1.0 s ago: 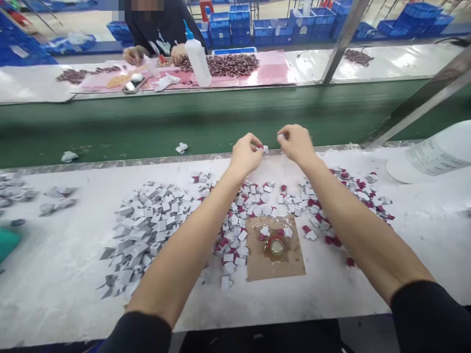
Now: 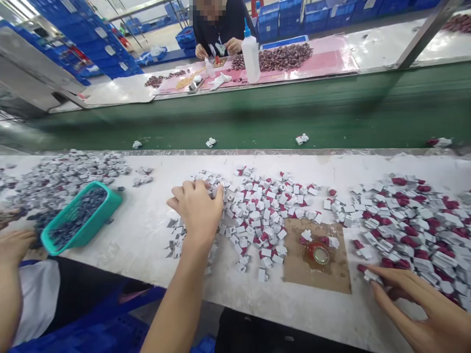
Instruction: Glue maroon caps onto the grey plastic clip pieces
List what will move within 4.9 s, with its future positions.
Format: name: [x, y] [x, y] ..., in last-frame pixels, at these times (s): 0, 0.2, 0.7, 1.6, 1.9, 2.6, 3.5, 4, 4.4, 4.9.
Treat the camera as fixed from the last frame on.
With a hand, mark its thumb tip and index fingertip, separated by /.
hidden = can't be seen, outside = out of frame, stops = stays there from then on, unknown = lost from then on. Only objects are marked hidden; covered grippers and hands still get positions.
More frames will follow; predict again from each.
grey clip piece with maroon cap: [371, 258] [372, 273] [340, 264] [360, 257] [371, 254] [383, 246] [330, 137] [305, 143] stops
small grey plastic piece: hidden hidden [267, 215] [317, 241] [355, 248] [363, 239] [317, 171] [300, 146] stops
grey clip piece with maroon cap: [440, 142] [440, 142] [440, 142] [440, 142] [440, 142] [440, 142] [363, 176] [359, 202] [355, 227] [350, 264]
left hand: [218, 186]/[212, 189] [221, 184]/[220, 190] [270, 218]/[259, 204] [309, 242]/[305, 236] [342, 248]/[343, 240] [339, 244]/[345, 241] [328, 137]/[320, 136] [261, 170]/[263, 168] [216, 194]/[218, 193] [258, 207]/[260, 207]

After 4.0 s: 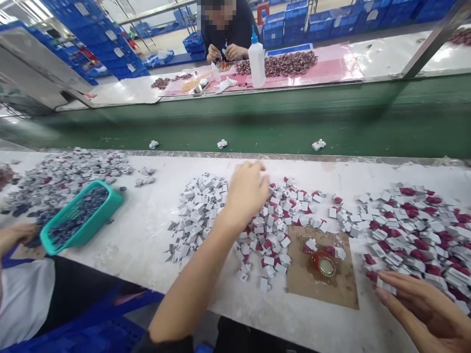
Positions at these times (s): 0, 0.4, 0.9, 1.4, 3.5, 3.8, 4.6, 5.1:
grey clip piece with maroon cap: [372, 212] [369, 239] [365, 280] [352, 274] [348, 151] [350, 140] [328, 149] [328, 149]
small grey plastic piece: hidden hidden [266, 219] [291, 239] hidden hidden [326, 156] [326, 156]
grey clip piece with maroon cap: hidden hidden hidden hidden hidden [392, 161] [370, 222] [351, 274]
left hand: [267, 175]/[268, 173] [220, 197]/[222, 196] [265, 213]/[266, 213] [290, 238]/[289, 234] [332, 153]/[333, 152] [348, 138]/[338, 138] [233, 184]/[231, 186] [239, 186]/[235, 189]

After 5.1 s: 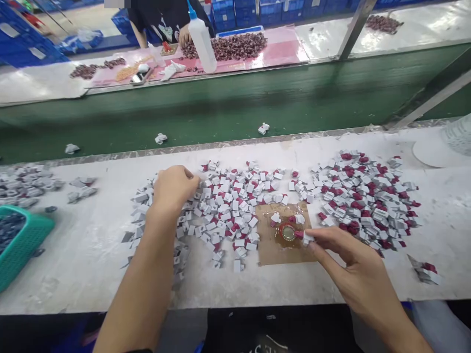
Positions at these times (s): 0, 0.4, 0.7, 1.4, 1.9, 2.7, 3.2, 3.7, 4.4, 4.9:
grey clip piece with maroon cap: [304, 236] [297, 234] [297, 234] [307, 230] [320, 225] [320, 226] [336, 195] [292, 119] [270, 117] [270, 117]
small grey plastic piece: hidden hidden hidden [242, 210] [285, 220] [312, 223] [299, 200] [284, 164] [265, 120] [265, 120]
grey clip piece with maroon cap: [464, 98] [464, 98] [464, 98] [464, 98] [464, 98] [464, 98] [464, 98] [323, 122] [331, 237] [326, 240]
left hand: [199, 181]/[196, 184] [198, 178]/[194, 186] [201, 183]/[195, 188] [252, 212]/[244, 208] [279, 220]/[285, 209] [306, 230]/[305, 225] [290, 207]/[286, 202] [282, 128]/[281, 126] [251, 146]/[253, 139] [185, 199]/[186, 196]
right hand: [310, 242]/[303, 238] [304, 240]/[295, 237] [305, 241]/[294, 237] [309, 233]/[305, 228] [320, 226]/[314, 221] [307, 231]/[302, 223] [323, 188]/[314, 176] [319, 125]/[314, 121] [330, 242]/[328, 231] [330, 249]/[325, 240]

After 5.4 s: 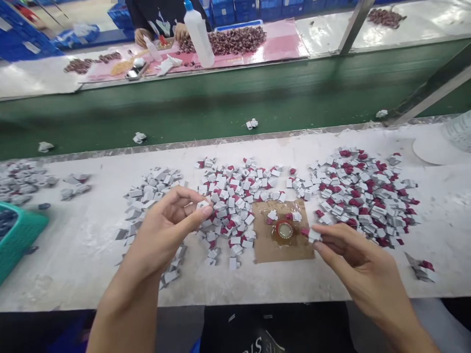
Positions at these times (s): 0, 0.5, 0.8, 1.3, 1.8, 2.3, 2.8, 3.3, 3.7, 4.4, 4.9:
grey clip piece with maroon cap: [311, 234] [294, 232] [295, 231] [308, 218] [321, 214] [320, 214] [311, 211] [288, 133] [286, 116] [248, 121] [248, 121]
small grey plastic piece: [202, 206] [224, 228] [235, 232] [276, 213] [307, 212] [308, 211] [301, 210] hidden hidden [242, 124] [242, 124]
grey clip piece with maroon cap: [381, 114] [381, 114] [381, 114] [381, 114] [381, 114] [381, 114] [381, 114] [336, 145] [312, 161] [310, 199] [309, 230]
left hand: [215, 203]/[205, 204] [236, 228]/[237, 223] [242, 230]/[244, 224] [283, 218]/[281, 213] [315, 216]/[313, 211] [315, 217]/[312, 210] [303, 220]/[304, 218] [275, 144]/[277, 141] [289, 121]/[283, 120] [166, 173]/[167, 168] [190, 176]/[193, 177]
right hand: [315, 240]/[310, 230] [301, 238]/[293, 231] [301, 237]/[293, 230] [312, 221]/[307, 211] [324, 214]/[316, 208] [323, 214]/[318, 207] [306, 220]/[299, 216] [299, 123]/[286, 114] [306, 161]/[305, 163] unknown

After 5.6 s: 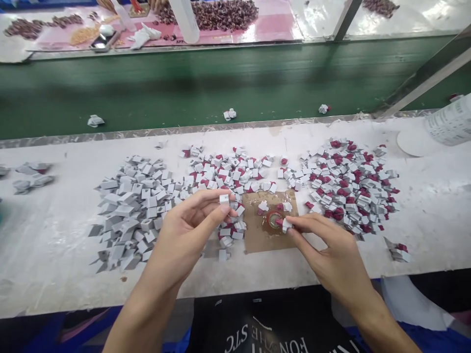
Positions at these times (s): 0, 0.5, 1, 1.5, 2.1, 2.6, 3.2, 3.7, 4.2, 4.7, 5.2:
grey clip piece with maroon cap: [285, 225] [300, 214] [303, 206] [287, 179] [266, 100] [285, 103] [264, 102] stops
small grey plastic piece: [224, 200] [266, 204] [286, 204] [267, 188] hidden hidden [258, 105] stops
grey clip piece with maroon cap: [324, 109] [324, 109] [324, 109] [324, 109] [289, 109] [310, 208] [304, 216] [293, 222] [286, 225] [284, 229] [304, 217]
small grey plastic piece: hidden hidden hidden hidden hidden hidden hidden hidden [191, 175] [216, 214] [269, 211]
left hand: [233, 202]/[231, 195] [273, 206]/[272, 202] [292, 208]/[294, 203] [272, 193]/[274, 188] [269, 112]/[265, 111] [287, 112]/[280, 108] [163, 144]/[152, 142] [174, 143]/[161, 150] [203, 180]/[194, 173] [222, 217]/[223, 211] [275, 214]/[278, 206]
right hand: [291, 228]/[282, 223] [300, 216]/[298, 202] [304, 209]/[297, 200] [278, 191]/[265, 176] [287, 113]/[282, 111] [310, 218]/[309, 206] [307, 225]/[304, 218] [296, 224]/[294, 216] [290, 227]/[284, 220] [290, 230]/[281, 224] [306, 217]/[302, 206]

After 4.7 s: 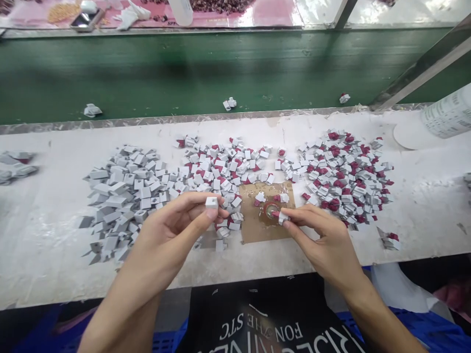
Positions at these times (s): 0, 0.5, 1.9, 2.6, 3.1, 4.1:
grey clip piece with maroon cap: [280, 217] [301, 203] [277, 123] [291, 99] [274, 86] [274, 86]
small grey plastic piece: [211, 203] [265, 199] hidden hidden [268, 89] [268, 89]
grey clip piece with maroon cap: [344, 98] [344, 98] hidden [324, 121] [306, 217] [296, 222]
left hand: [218, 206]/[218, 200] [272, 202]/[275, 195] [269, 130]/[271, 124] [297, 92]/[289, 93] [204, 161]/[212, 156] [185, 169]/[183, 173]
right hand: [287, 219]/[278, 214] [303, 205]/[298, 195] [292, 99]/[296, 95] [323, 112]/[312, 116] [314, 227]/[305, 221] [301, 225]/[297, 222]

